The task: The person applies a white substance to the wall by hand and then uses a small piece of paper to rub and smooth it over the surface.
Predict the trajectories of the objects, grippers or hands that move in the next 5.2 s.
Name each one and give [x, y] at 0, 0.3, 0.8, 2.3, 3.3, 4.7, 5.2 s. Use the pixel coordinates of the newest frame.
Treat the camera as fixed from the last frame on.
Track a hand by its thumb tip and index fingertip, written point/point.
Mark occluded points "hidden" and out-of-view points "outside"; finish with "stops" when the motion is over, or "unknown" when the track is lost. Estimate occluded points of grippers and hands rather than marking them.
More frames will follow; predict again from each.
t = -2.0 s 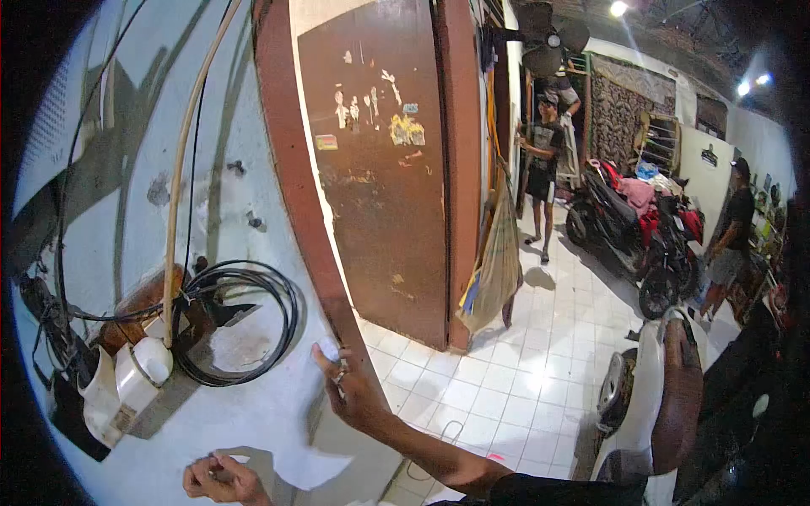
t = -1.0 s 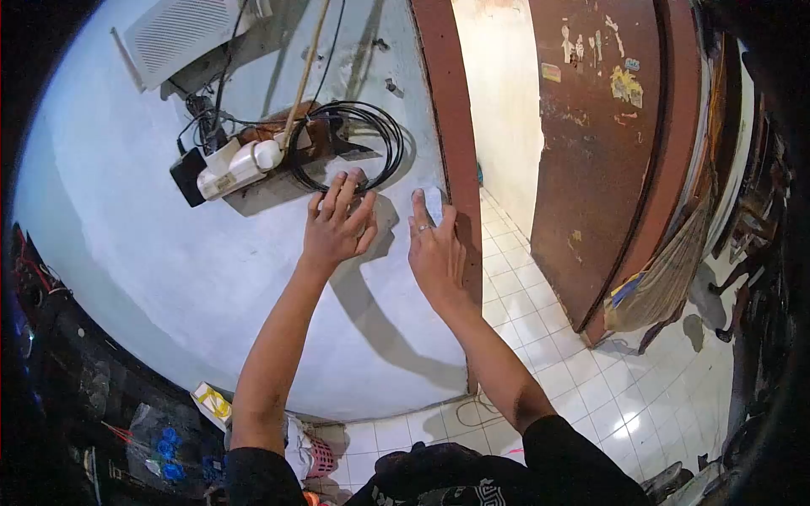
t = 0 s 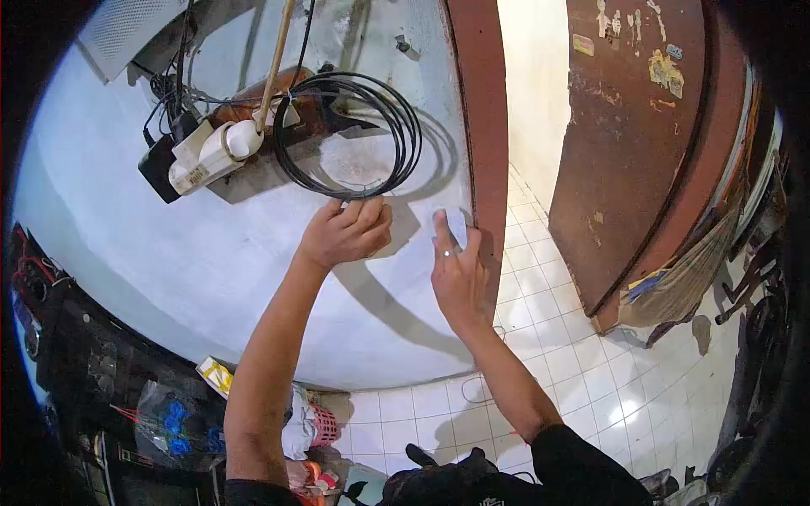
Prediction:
right hand: [445, 250]/[440, 213] [440, 235]/[436, 199] [455, 247]/[446, 206] [438, 246]/[433, 212] [426, 233]/[430, 198] [436, 237]/[433, 203] [431, 246]/[434, 215]

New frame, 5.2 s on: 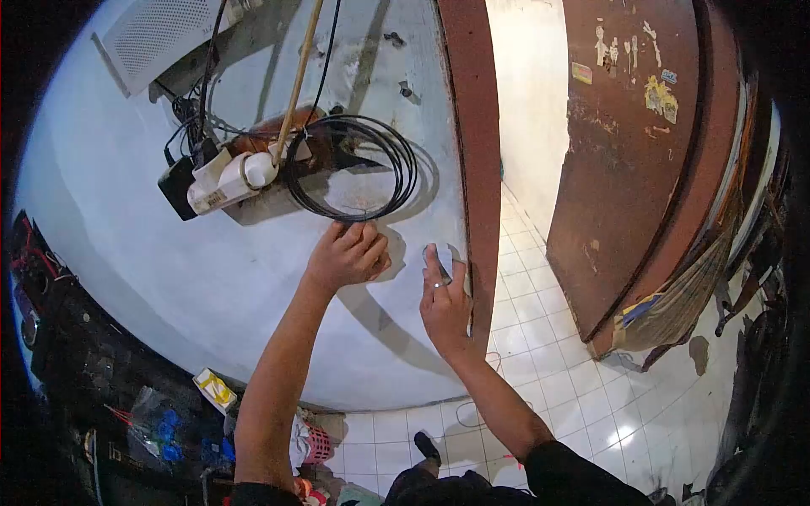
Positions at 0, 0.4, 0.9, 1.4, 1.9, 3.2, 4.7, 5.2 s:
small folded piece of sandpaper: [444, 262] [448, 270] [454, 268] [447, 258] [431, 320] [359, 414] [439, 305] [452, 270]
left hand: [384, 249]/[374, 242] [382, 249]/[373, 244] [381, 246]/[373, 242] [382, 247]/[374, 243] [401, 257]/[391, 253] [408, 313]/[404, 320] [378, 289]/[377, 274] [379, 255]/[375, 245]
right hand: [427, 274]/[430, 246] [434, 283]/[434, 255] [445, 282]/[440, 253] [436, 273]/[435, 244] [418, 331]/[417, 305] [340, 405]/[344, 382] [427, 308]/[442, 288] [431, 280]/[442, 252]

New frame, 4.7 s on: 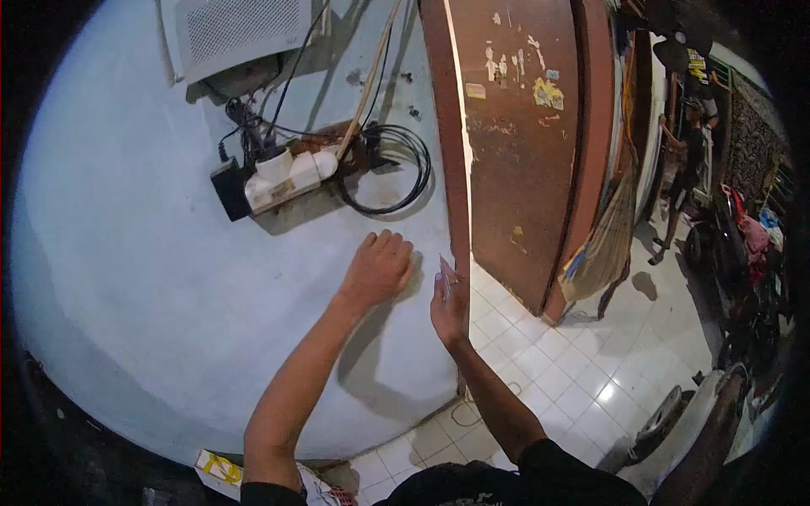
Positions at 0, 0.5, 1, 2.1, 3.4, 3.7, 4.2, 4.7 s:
small folded piece of sandpaper: [447, 272] [445, 247] [437, 240] [654, 351] [433, 241] [439, 210] [436, 213] [435, 239]
left hand: [408, 263]/[405, 251] [394, 243]/[391, 235] [390, 248]/[388, 238] outside [423, 218]/[420, 211] [419, 213]/[411, 209] [397, 252]/[394, 241] [390, 260]/[393, 248]
right hand: [439, 277]/[444, 259] [430, 260]/[435, 233] [421, 254]/[426, 229] [653, 356]/[654, 352] [419, 251]/[421, 234] [425, 231]/[429, 206] [423, 234]/[425, 216] [423, 254]/[422, 238]

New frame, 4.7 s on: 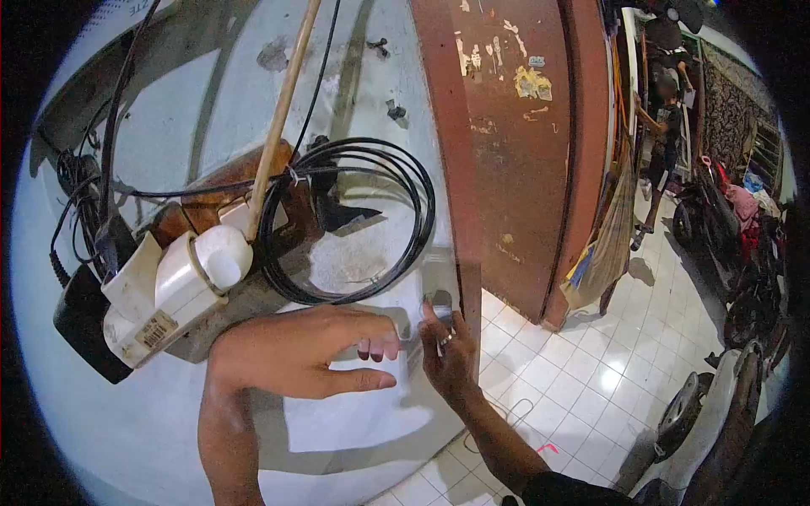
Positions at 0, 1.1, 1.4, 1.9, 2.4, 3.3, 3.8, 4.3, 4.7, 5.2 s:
small folded piece of sandpaper: [440, 305] [441, 294] [434, 314] [436, 308] [447, 280] [440, 304] [504, 378] [479, 330] [438, 315] [427, 305]
left hand: [389, 390]/[387, 361] [424, 330]/[439, 307] [407, 292]/[417, 259] [395, 294]/[422, 268] [404, 292]/[422, 272] [401, 295]/[429, 269] [447, 383]/[434, 369] [438, 349]/[425, 342] [431, 386]/[423, 374] [422, 342]/[416, 331]
right hand: [425, 327]/[421, 307] [426, 321]/[422, 289] [413, 333]/[417, 304] [415, 331]/[420, 301] [426, 300]/[432, 268] [418, 324]/[421, 297] [500, 391]/[498, 378] [473, 342]/[486, 314] [435, 315]/[439, 300] [422, 314]/[434, 311]

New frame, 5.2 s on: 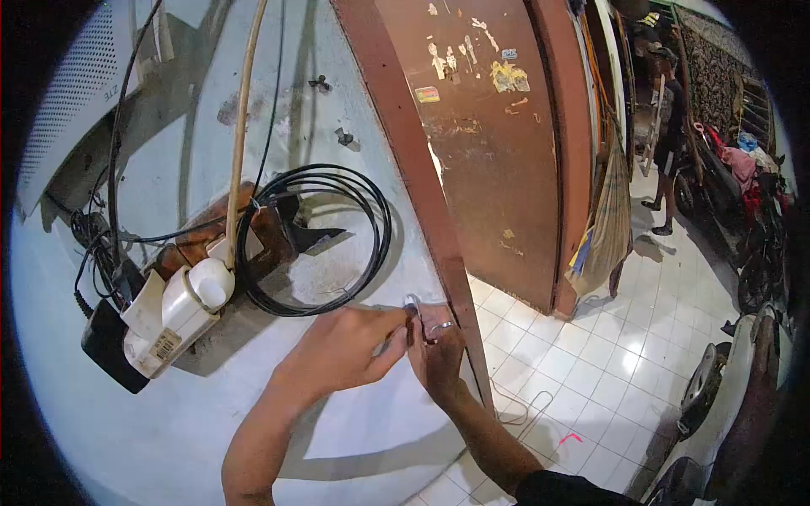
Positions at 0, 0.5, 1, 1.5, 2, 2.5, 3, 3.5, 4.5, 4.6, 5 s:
small folded piece of sandpaper: [413, 309] [411, 300] [414, 286] [409, 310] [411, 295] [410, 276] [415, 260] [410, 282] [404, 299] [414, 269] [422, 248]
left hand: [400, 342]/[395, 333] [396, 358]/[386, 352] [398, 384]/[374, 375] [398, 386]/[377, 376] [396, 388]/[380, 375] [395, 388]/[382, 372] [398, 388]/[385, 373] [396, 388]/[387, 369] [392, 386]/[386, 367] [396, 389]/[388, 371] [393, 389]/[382, 374]
right hand: [410, 317]/[420, 313] [409, 301]/[416, 310] [412, 291]/[421, 299] [408, 311]/[416, 320] [412, 295]/[419, 301] [408, 279]/[418, 285] [410, 272]/[422, 274] [408, 288]/[418, 293] [403, 299]/[418, 303] [411, 269]/[424, 277] [417, 245]/[428, 252]

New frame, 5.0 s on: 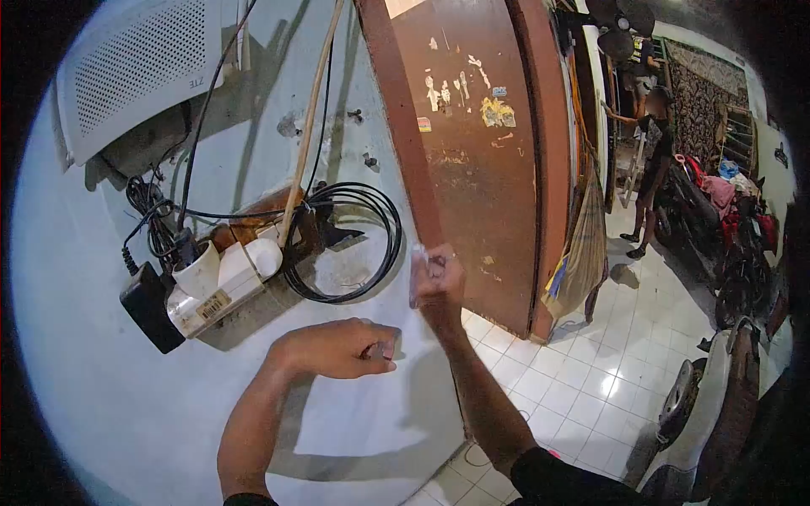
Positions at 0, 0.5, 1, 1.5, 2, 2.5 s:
small folded piece of sandpaper: [418, 257] [541, 416] [567, 456] [593, 460] [573, 464] [565, 452]
left hand: [393, 368]/[383, 357] [408, 323]/[413, 300] [434, 341]/[436, 313] [429, 329]/[424, 305] [409, 354]/[404, 351] [359, 438]/[351, 434]
right hand: [414, 254]/[422, 261] [533, 421]/[540, 420] [557, 461]/[565, 458] [591, 459]/[594, 460] [569, 469]/[574, 464] [560, 455]/[565, 450]

